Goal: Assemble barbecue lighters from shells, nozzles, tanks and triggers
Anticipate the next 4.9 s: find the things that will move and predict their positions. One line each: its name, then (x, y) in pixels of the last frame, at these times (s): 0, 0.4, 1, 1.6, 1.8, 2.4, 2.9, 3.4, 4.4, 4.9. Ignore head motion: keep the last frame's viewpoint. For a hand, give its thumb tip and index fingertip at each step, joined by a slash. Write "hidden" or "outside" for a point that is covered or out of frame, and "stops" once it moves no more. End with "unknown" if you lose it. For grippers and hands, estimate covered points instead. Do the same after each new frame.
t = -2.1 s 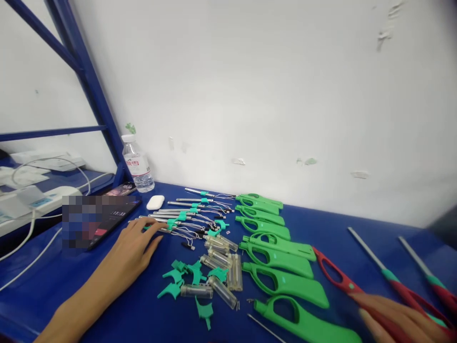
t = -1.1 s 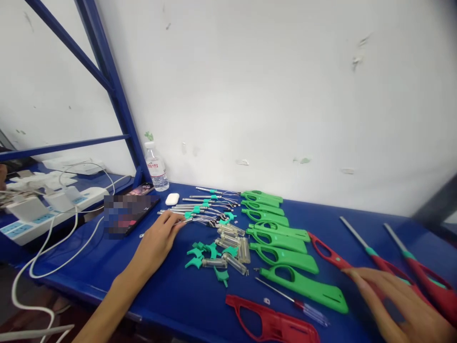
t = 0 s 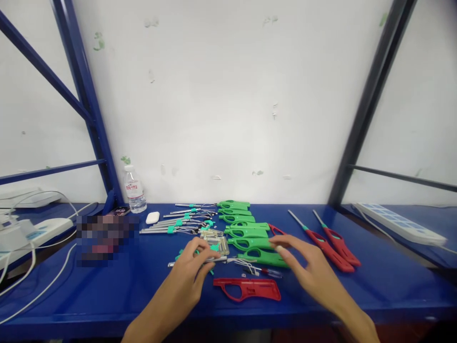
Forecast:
metal nozzle with teal collar and wires: (211, 261) (217, 270) (214, 274) (215, 267) (213, 274) (214, 284) stops
left hand: (209, 258)/(223, 261) (219, 269)/(233, 269) (223, 277)/(235, 274) (215, 269)/(220, 269) (214, 278)/(218, 276) (211, 285)/(216, 287) (213, 284)/(215, 294) (216, 283)/(214, 297) (216, 281)/(217, 279) (202, 268)/(209, 270)
right hand: (277, 248)/(269, 246) (234, 275)/(230, 272) (228, 278)/(225, 274) (251, 290)/(248, 281) (250, 287)/(249, 288) (253, 297)/(249, 287) (256, 296)/(258, 293) (251, 293)/(258, 297) (250, 295)/(254, 293) (249, 293)/(254, 295)

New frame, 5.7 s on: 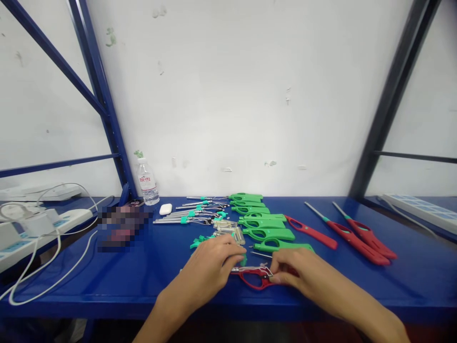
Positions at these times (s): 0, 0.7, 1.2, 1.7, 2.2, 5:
teal plastic trigger: (243, 260) (251, 270) (251, 274) (259, 275) (260, 275) hidden
left hand: (241, 255)/(251, 258) (245, 267)/(251, 270) (241, 267)/(247, 276) (248, 266)/(253, 277) (250, 266)/(255, 276) unknown

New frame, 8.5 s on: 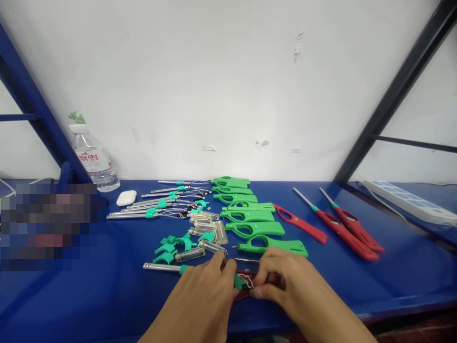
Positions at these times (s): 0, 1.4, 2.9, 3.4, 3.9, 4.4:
teal plastic trigger: (239, 282) (238, 282) (238, 276) (238, 274) stops
left hand: (224, 287)/(233, 287) (226, 282)/(235, 285) (227, 280)/(234, 291) (225, 277)/(232, 285) (223, 275)/(231, 285) (224, 273)/(230, 285)
right hand: (260, 291)/(257, 293) (259, 291)/(256, 299) (256, 277)/(251, 286) (253, 271)/(249, 282) (255, 270)/(249, 280) (255, 265)/(253, 275)

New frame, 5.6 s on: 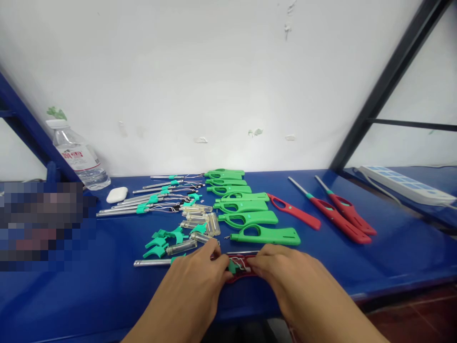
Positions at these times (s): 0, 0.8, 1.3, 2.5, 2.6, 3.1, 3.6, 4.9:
clear fuel tank: (204, 238) (204, 238) (204, 238) (204, 238) (204, 238) (204, 238) (204, 238) (235, 243)
left hand: (216, 266)/(224, 275) (218, 268)/(228, 276) (215, 268)/(229, 274) (195, 234)/(204, 233) (189, 232)/(198, 231) (187, 236)/(192, 238) (191, 229)/(198, 227) (219, 243)/(241, 236)

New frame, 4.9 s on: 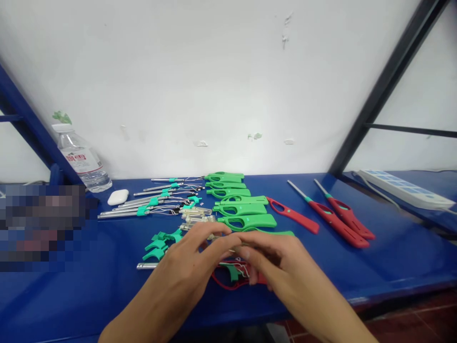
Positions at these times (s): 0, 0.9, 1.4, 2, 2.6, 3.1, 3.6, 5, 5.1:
clear fuel tank: (232, 245) (275, 220) (272, 221) (265, 224) (247, 237) (245, 241) (240, 240) (242, 242) (246, 230)
tiny metal valve piece: hidden hidden hidden hidden (197, 227) (206, 219) (218, 237) (223, 243) hidden
left hand: (217, 245)/(239, 239) (178, 238)/(185, 247) (179, 238)/(183, 247) (185, 227)/(187, 237) (199, 231)/(198, 236) (207, 223)/(209, 222) (220, 229)/(222, 239) (228, 236)/(219, 242) (229, 236)/(227, 240)
right hand: (236, 245)/(223, 244) (282, 213)/(270, 212) (277, 215)/(267, 217) (269, 217)/(259, 220) (244, 235)/(243, 237) (242, 239)/(243, 244) (239, 241)/(227, 235) (253, 252)/(232, 244) (258, 248)/(235, 232)

